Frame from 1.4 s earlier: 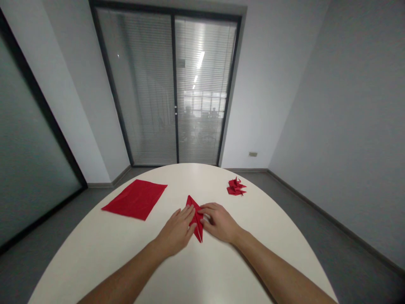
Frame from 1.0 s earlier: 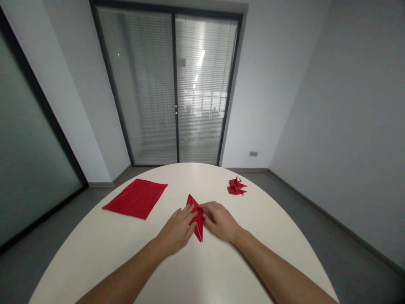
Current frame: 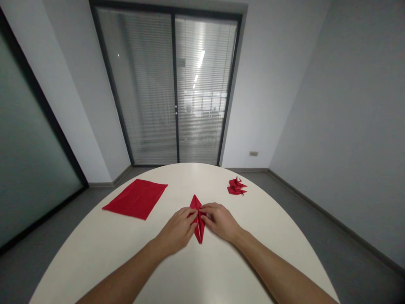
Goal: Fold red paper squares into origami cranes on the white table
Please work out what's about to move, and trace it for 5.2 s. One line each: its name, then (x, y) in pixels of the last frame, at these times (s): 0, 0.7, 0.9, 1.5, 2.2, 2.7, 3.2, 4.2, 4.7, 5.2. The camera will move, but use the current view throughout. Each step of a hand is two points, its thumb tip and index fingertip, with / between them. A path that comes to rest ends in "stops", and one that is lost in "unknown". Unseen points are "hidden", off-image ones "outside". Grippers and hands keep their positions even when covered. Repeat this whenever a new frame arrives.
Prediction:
left hand: (196, 222)/(201, 217) (195, 226)/(201, 215) (194, 227)/(201, 214) (196, 233)/(200, 213) (196, 226)/(200, 217) (197, 230)/(202, 220) (184, 226)/(197, 219) (193, 225)/(196, 215) (193, 225)/(197, 213) (190, 216)/(195, 216)
right hand: (203, 216)/(197, 212) (200, 230)/(197, 208) (201, 237)/(198, 207) (202, 247)/(198, 208) (202, 227)/(197, 218) (205, 222)/(198, 219) (213, 214)/(202, 209) (208, 220)/(202, 210) (203, 215)/(202, 211) (204, 219)/(200, 215)

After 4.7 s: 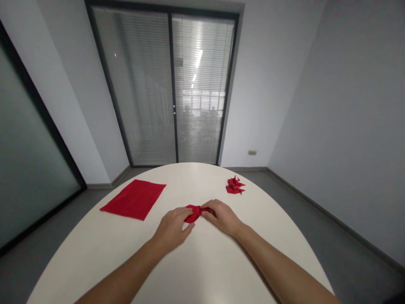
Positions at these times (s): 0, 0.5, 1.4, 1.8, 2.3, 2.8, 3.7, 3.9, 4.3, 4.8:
left hand: (192, 224)/(196, 212) (189, 215)/(194, 215) (187, 211)/(183, 220) (185, 215)/(178, 223) (188, 222)/(199, 221) (190, 226)/(204, 215) (189, 219)/(191, 220) (188, 217)/(191, 221) (186, 219)/(194, 219) (187, 224)/(196, 223)
right hand: (202, 213)/(200, 210) (202, 217)/(199, 214) (205, 207)/(201, 207) (207, 208)/(205, 209) (208, 208)/(207, 209) (196, 229)/(191, 209) (200, 218)/(196, 217) (201, 215)/(199, 217) (206, 213)/(201, 211) (205, 214)/(198, 214)

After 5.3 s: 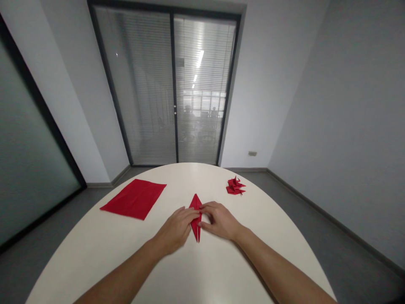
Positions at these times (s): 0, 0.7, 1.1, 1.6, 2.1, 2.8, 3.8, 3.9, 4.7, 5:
left hand: (188, 224)/(201, 217) (187, 225)/(198, 217) (190, 224)/(198, 217) (189, 217)/(194, 220) (186, 218)/(195, 214) (187, 220)/(197, 213) (191, 222)/(193, 207) (191, 222)/(193, 208) (194, 225)/(196, 208) (189, 220)/(190, 206)
right hand: (200, 225)/(197, 214) (199, 238)/(193, 212) (202, 221)/(196, 220) (202, 217)/(203, 220) (204, 215)/(203, 217) (205, 214)/(198, 213) (198, 225)/(198, 207) (199, 223)/(198, 207) (197, 228)/(195, 208) (199, 223)/(195, 210)

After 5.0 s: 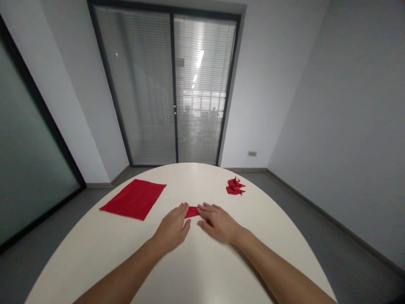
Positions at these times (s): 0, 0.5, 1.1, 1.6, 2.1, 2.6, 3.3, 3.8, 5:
partly folded red paper crane: (192, 211) (194, 216) (195, 216) (196, 215) (195, 217) (196, 220) (196, 218) (196, 217) (197, 214)
left hand: (189, 220)/(190, 206) (189, 220)/(195, 212) (189, 220)/(194, 219) (190, 219)/(196, 218) (190, 218)/(197, 217) (189, 218)/(195, 219) (189, 213)/(194, 212) (190, 219)/(196, 218) (194, 227)/(203, 217)
right hand: (200, 223)/(195, 210) (201, 218)/(198, 219) (203, 215)/(199, 217) (203, 214)/(199, 217) (203, 216)/(198, 219) (203, 218)/(197, 216) (201, 221)/(195, 219) (203, 218)/(199, 220) (203, 213)/(198, 211)

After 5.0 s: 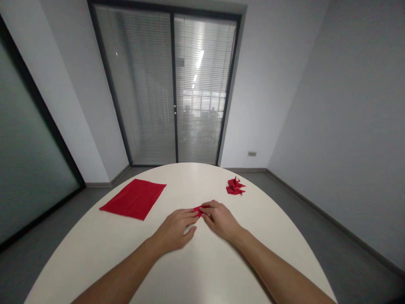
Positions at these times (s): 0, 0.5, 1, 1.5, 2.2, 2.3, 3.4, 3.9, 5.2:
partly folded red paper crane: (197, 214) (198, 218) (196, 217) (197, 220) (197, 224) (198, 224) (198, 226) (198, 226) (196, 219)
left hand: (194, 227)/(203, 218) (186, 224)/(200, 217) (194, 222)/(200, 221) (188, 222)/(198, 215) (190, 222)/(198, 216) (190, 222)/(198, 216) (192, 222)/(196, 206) (192, 221)/(199, 218) (190, 218)/(196, 215)
right hand: (203, 214)/(198, 211) (204, 220)/(196, 209) (202, 224)/(198, 214) (205, 227)/(205, 234) (206, 229)/(195, 220) (206, 228)/(195, 220) (203, 220)/(199, 197) (202, 222)/(199, 221) (202, 219)/(195, 215)

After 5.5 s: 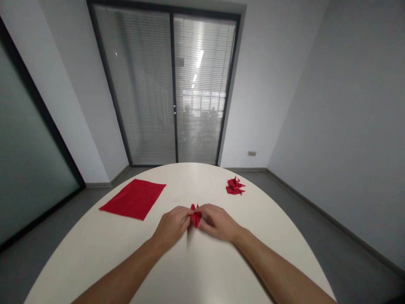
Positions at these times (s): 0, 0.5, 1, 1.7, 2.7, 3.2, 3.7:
left hand: (189, 217)/(195, 215) (190, 215)/(194, 213) (190, 215)/(195, 213) (191, 217)/(194, 210) (191, 224)/(196, 225) stops
right hand: (199, 225)/(194, 215) (200, 215)/(195, 213) (203, 213)/(196, 213) (200, 214)/(196, 208) (200, 224)/(200, 225) (198, 225)/(192, 214) (199, 226)/(195, 208)

